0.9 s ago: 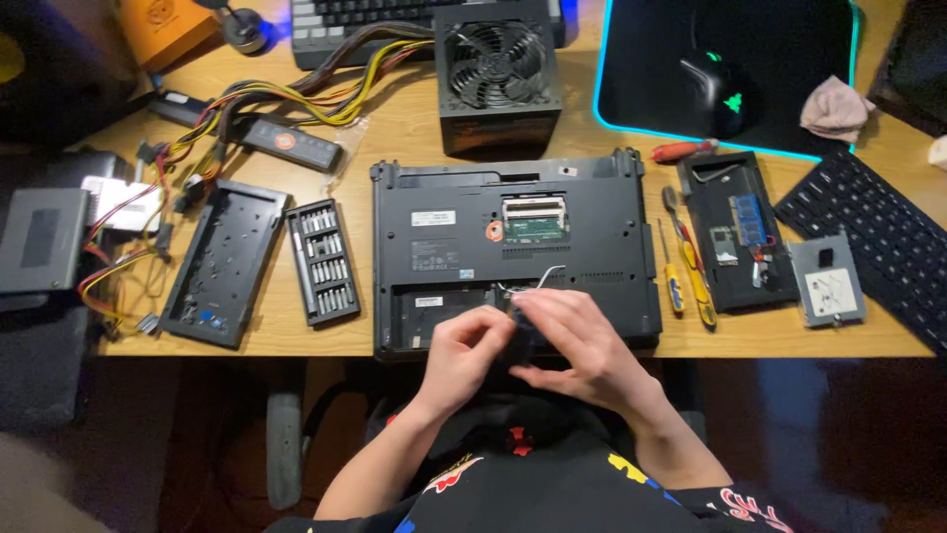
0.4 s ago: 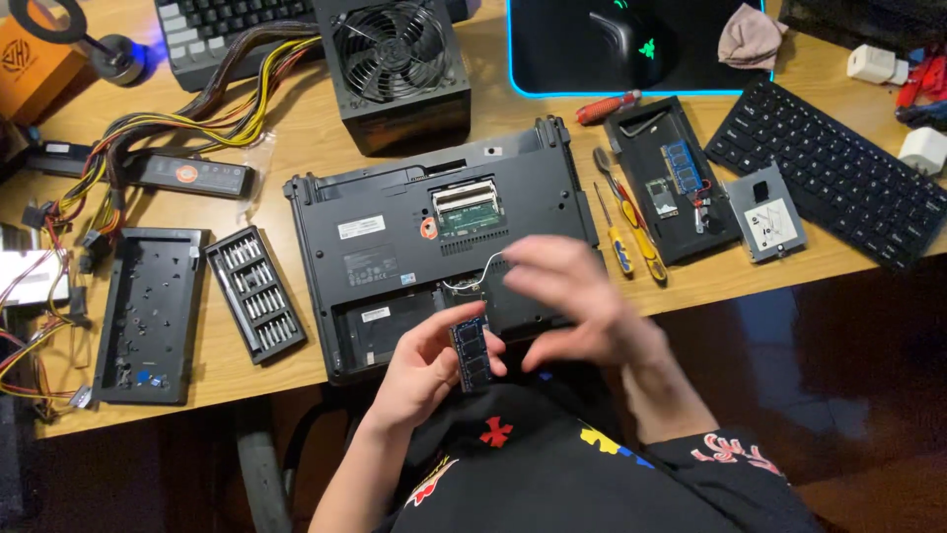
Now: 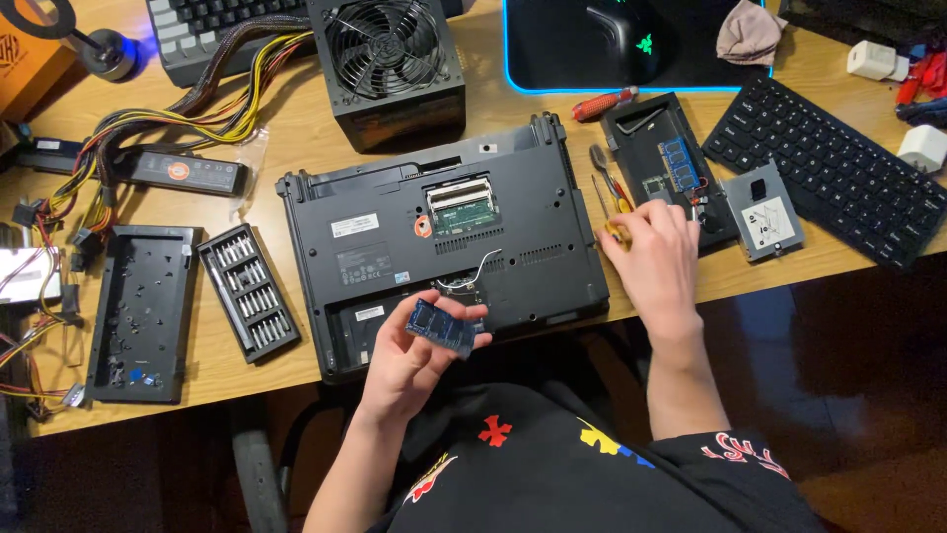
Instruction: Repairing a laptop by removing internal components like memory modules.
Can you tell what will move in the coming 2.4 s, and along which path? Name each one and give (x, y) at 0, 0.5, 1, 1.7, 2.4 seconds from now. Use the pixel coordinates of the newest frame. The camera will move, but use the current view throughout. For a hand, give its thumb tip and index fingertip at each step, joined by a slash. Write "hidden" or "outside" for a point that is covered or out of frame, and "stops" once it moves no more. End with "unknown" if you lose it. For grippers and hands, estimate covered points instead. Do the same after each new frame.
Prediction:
blue RAM memory module: (441, 327) (419, 334) (412, 339) (430, 343) (479, 359)
small yellow-handled screwdriver: (614, 230) (604, 221) (622, 218) (576, 262) (521, 314)
left hand: (424, 341)/(444, 295) (390, 320)/(416, 284) (393, 319)/(418, 285) (412, 330)/(442, 295) (427, 340)/(495, 319)
right hand: (596, 237)/(610, 223) (593, 223)/(605, 209) (608, 212)/(619, 205) (605, 236)/(585, 229) (497, 367)/(483, 329)

